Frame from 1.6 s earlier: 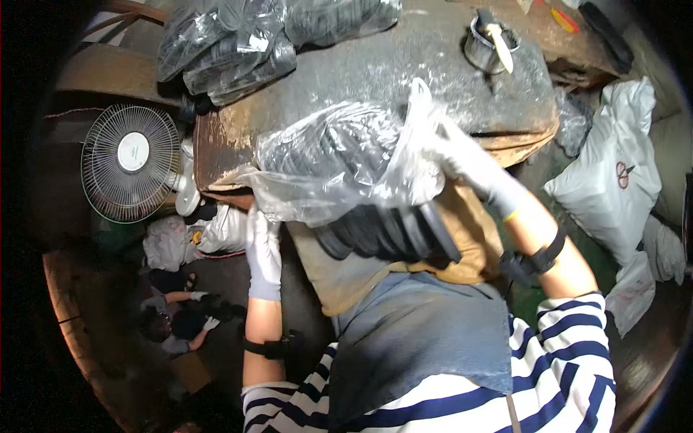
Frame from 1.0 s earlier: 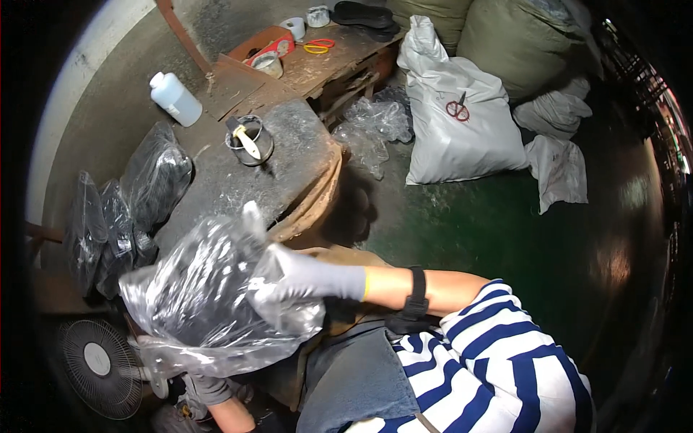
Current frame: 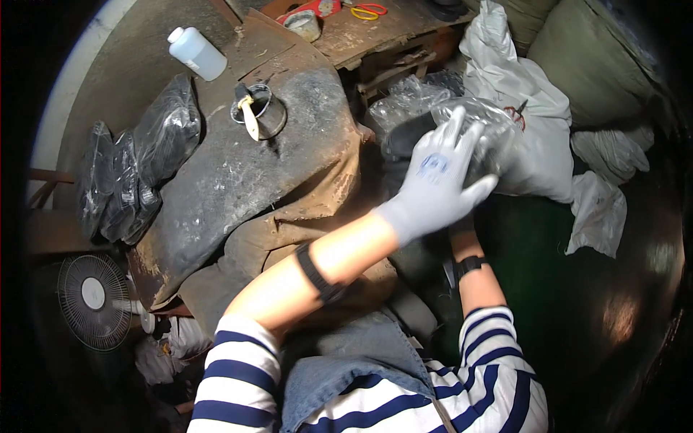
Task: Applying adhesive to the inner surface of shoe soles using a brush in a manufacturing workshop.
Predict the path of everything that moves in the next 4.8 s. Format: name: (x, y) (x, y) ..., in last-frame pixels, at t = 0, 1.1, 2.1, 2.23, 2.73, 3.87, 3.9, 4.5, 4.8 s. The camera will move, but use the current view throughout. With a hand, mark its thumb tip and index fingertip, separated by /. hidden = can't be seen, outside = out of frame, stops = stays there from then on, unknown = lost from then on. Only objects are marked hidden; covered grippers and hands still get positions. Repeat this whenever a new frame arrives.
crumpled clear plastic bag: (476, 135) (385, 158) stops
knotted clear plastic bag: (97, 173) (97, 173) (134, 210) (163, 269) (248, 311) (222, 318) (222, 318) (206, 354) (159, 338)
stack of black shoe soles: (97, 179) (97, 179) (133, 220) (160, 273) (246, 318) (218, 320) (218, 320) (176, 352) (157, 367)
left hand: (486, 183)/(474, 125) (96, 235)/(92, 235) (97, 299)/(100, 275) (141, 322)/(141, 303) (212, 319)/(214, 297) (208, 354)/(213, 335) (209, 356)/(215, 335) (203, 333)/(199, 321) (135, 345)/(118, 325)
right hand: (479, 174)/(466, 158) (140, 181)/(142, 170) (163, 228)/(153, 205) (177, 258)/(171, 249) (232, 267)/(234, 255) (224, 323)/(238, 313) (222, 324)/(237, 313) (196, 390)/(196, 381) (103, 329)/(91, 324)

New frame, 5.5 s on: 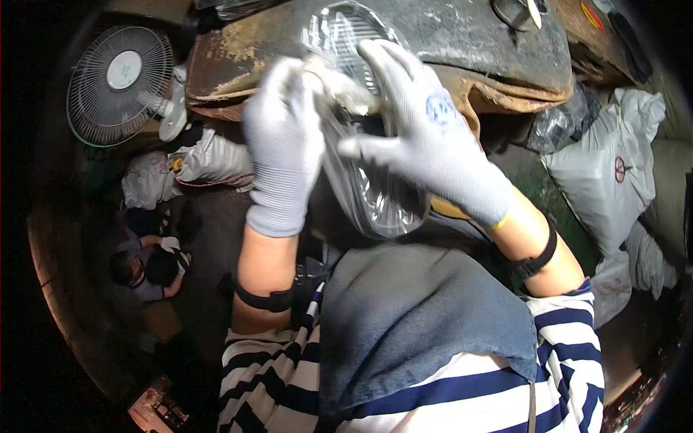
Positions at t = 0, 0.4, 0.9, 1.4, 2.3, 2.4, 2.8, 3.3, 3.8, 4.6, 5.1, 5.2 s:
knotted clear plastic bag: (363, 124) (387, 121) (361, 129) (369, 131) (368, 127) (367, 126) (343, 135) (394, 63) (410, 84) (400, 96) (394, 103) (393, 105)
stack of black shoe soles: (368, 135) (398, 113) (371, 122) (383, 131) (357, 137) (353, 140) (321, 156) (374, 77) (397, 92) (403, 87) (399, 96) (395, 104)
left hand: (306, 76)/(313, 76) (334, 74)/(331, 68) (305, 77)/(293, 73) (330, 66)/(310, 65) (308, 122)/(322, 121) (307, 117)/(320, 109) (284, 133)/(299, 121) (308, 50)/(309, 34) (433, 37)/(406, 20) (409, 61)/(395, 43) (399, 70)/(396, 67) (406, 112)/(403, 111)
right hand: (354, 145)/(370, 48) (433, 96)/(431, 59) (392, 104)/(394, 72) (400, 96)/(405, 72) (413, 74)/(413, 61) (411, 60)/(407, 64) (402, 95)/(378, 97) (471, 26)/(459, 26) (437, 17)/(442, 2) (443, 45)/(446, 24) (444, 42)/(455, 34) (447, 41)/(457, 33)

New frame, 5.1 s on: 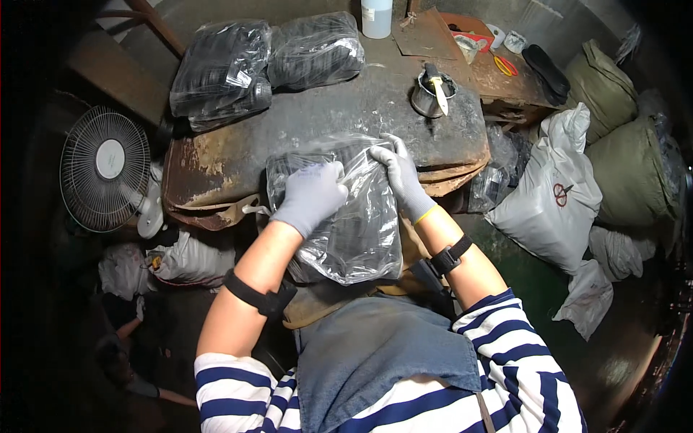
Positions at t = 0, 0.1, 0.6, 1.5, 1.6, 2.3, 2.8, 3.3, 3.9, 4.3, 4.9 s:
knotted clear plastic bag: (338, 211) (337, 213) (317, 230) (348, 227) (352, 231) (322, 208) (292, 187) (309, 179) (315, 203) (302, 183) (308, 76)
stack of black shoe soles: (338, 211) (336, 218) (319, 235) (319, 235) (319, 235) (307, 216) (286, 199) (304, 202) (320, 224) stops
left hand: (337, 185)/(335, 181) (347, 220)/(345, 218) (244, 246)/(241, 230) (281, 165)/(283, 168) (285, 172)/(288, 166) (220, 166)/(237, 158) (226, 222)/(245, 217) (311, 235)/(307, 224) (265, 247)/(275, 246) (237, 187)/(248, 185) (210, 23)/(225, 20)
right hand: (371, 151)/(381, 138) (374, 148)/(383, 136) (338, 163)/(334, 127) (375, 141)/(378, 146) (385, 149)/(382, 153) (361, 129)/(338, 121) (320, 214)/(318, 209) (342, 215)/(329, 202) (387, 197)/(380, 191) (344, 147)/(337, 132) (282, 29)/(292, 27)

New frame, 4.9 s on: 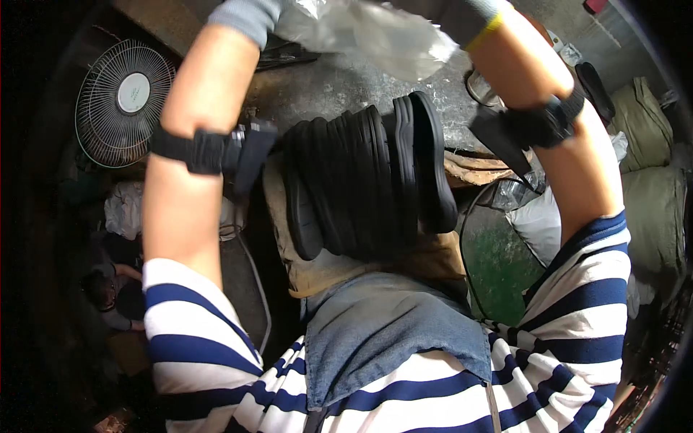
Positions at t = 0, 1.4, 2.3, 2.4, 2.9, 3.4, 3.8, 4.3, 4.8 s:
knotted clear plastic bag: (374, 32) (550, 171) stops
black rubber shoe sole: (300, 195) (277, 132) (277, 139) (280, 133) (314, 88) (335, 86) (410, 117) (412, 143) (391, 110)
black rubber shoe sole: (431, 162) (434, 175) stops
black rubber shoe sole: (406, 168) (451, 185) (450, 184) (450, 184) (450, 184) (450, 184) (450, 184) hidden hidden
glue brush with pale handle: (498, 79) (498, 79) (499, 70) (504, 67) (500, 77) (532, 83) (494, 63) (458, 91) (417, 166)
left hand: outside (246, 149)/(256, 133) (264, 168)/(269, 148) (262, 160)/(275, 136) (278, 110)/(333, 92) (300, 102)/(357, 97) (365, 113)/(416, 124) (369, 129)/(418, 143) (349, 110)/(389, 109)
right hand: outside (440, 200)/(451, 178) (499, 95)/(494, 74) (505, 82)/(501, 67) (502, 80)/(507, 79) (545, 84)/(542, 84) (497, 79)/(497, 67) (463, 91)/(458, 83) (420, 171)/(419, 162)

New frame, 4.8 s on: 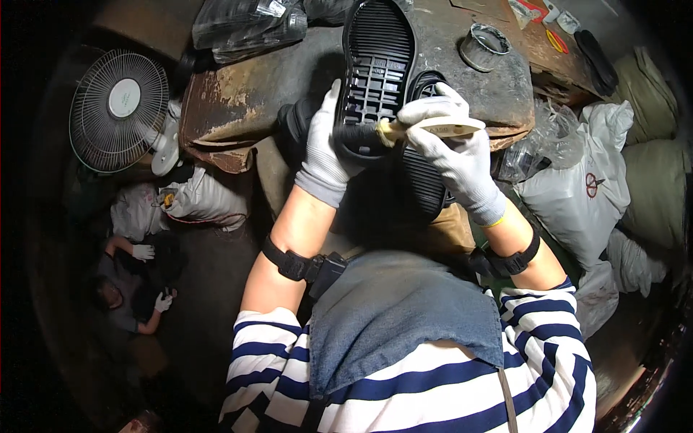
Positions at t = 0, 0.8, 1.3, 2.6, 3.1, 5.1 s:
black rubber shoe sole: (375, 78) (383, 103) (388, 128) (358, 97) (329, 77) hidden
black rubber shoe sole: (427, 152) (427, 152) (427, 152) (427, 152) (427, 152) (455, 16)
glue brush with pale handle: (403, 130) (451, 35) (418, 52) (369, 156) (379, 160) (525, 41)
left hand: (333, 83)/(373, 78) (344, 107)/(377, 102) (343, 125)/(389, 129) (324, 106)/(362, 95) (277, 98)/(307, 86) (386, 29)/(389, 11)
right hand: (409, 136)/(407, 127) (449, 47)/(450, 39) (425, 65)/(408, 46) (378, 172)/(371, 157) (390, 169)/(389, 158) (518, 40)/(518, 38)

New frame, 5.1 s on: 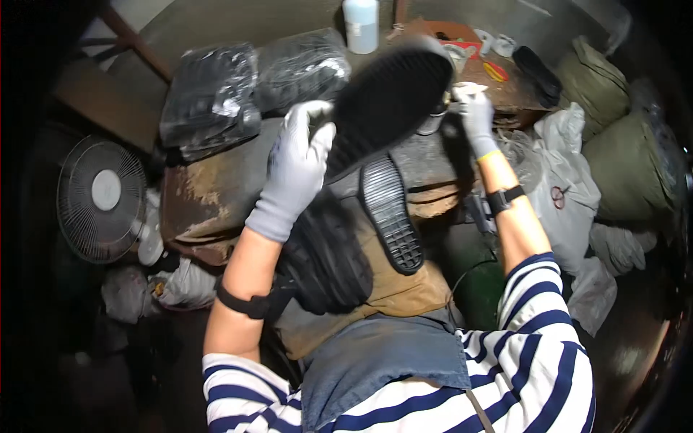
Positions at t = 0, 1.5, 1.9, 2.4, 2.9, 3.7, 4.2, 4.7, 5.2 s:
black rubber shoe sole: (381, 108) (347, 195) (334, 181) (354, 203) (364, 224) (359, 229) (353, 210) (315, 186) (314, 202)
glue brush with pale handle: (460, 92) (383, 176) (384, 233) (406, 142) (399, 142) (406, 141) (372, 219) (379, 270) (362, 241)
left hand: (325, 130)/(325, 111) (318, 191)/(360, 181) (305, 177)/(345, 174) (328, 199)/(348, 181) (332, 218)/(369, 216) (331, 217)/(373, 219) (329, 205)/(359, 197) (283, 188)/(335, 178) (285, 200)/(326, 186)
right hand: (454, 91)/(454, 89) (389, 173)/(388, 163) (386, 232)/(385, 222) (409, 146)/(409, 138) (398, 153)/(392, 142) (411, 144)/(411, 141) (378, 230)/(375, 221) (389, 282)/(381, 275) (367, 243)/(369, 231)

